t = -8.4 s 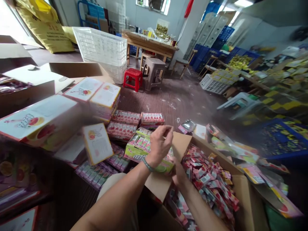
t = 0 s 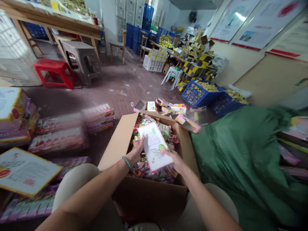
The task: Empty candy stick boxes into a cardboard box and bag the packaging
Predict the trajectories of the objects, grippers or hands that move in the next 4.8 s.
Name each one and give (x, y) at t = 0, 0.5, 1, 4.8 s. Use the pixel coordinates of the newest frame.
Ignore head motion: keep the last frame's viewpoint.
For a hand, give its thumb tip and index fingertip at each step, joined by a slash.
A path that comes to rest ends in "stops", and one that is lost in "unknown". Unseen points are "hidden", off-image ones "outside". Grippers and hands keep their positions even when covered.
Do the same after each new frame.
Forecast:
green and white candy box: (155, 146) (181, 130) (195, 116) hidden
pile of green candy sticks: hidden (153, 149) (156, 149) (162, 153)
left hand: (144, 135)/(148, 139) (160, 150)/(142, 137) (155, 159)/(154, 137) (147, 123)/(149, 124)
right hand: (162, 152)/(161, 147) (192, 136)/(184, 135) (174, 116)/(176, 117) unknown

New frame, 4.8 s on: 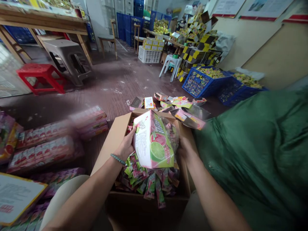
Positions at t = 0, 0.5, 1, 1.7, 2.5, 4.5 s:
green and white candy box: (154, 140) (164, 131) (166, 123) (194, 105) (203, 111) hidden
yellow-edged white candy box: (17, 198) (17, 198) (17, 198) (17, 198) hidden outside
pile of green candy sticks: (149, 178) (149, 178) (149, 178) (147, 157) (148, 148) (145, 146)
left hand: (137, 126)/(141, 126) (142, 124)/(145, 121) (147, 123)/(144, 119) (146, 141)/(143, 136) (137, 140)/(135, 137) (24, 162)/(10, 142)

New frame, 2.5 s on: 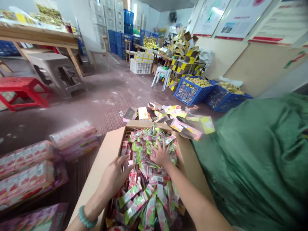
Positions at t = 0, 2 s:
left hand: (132, 162)/(130, 157) outside
right hand: (149, 157)/(149, 144) (134, 216)/(122, 208)

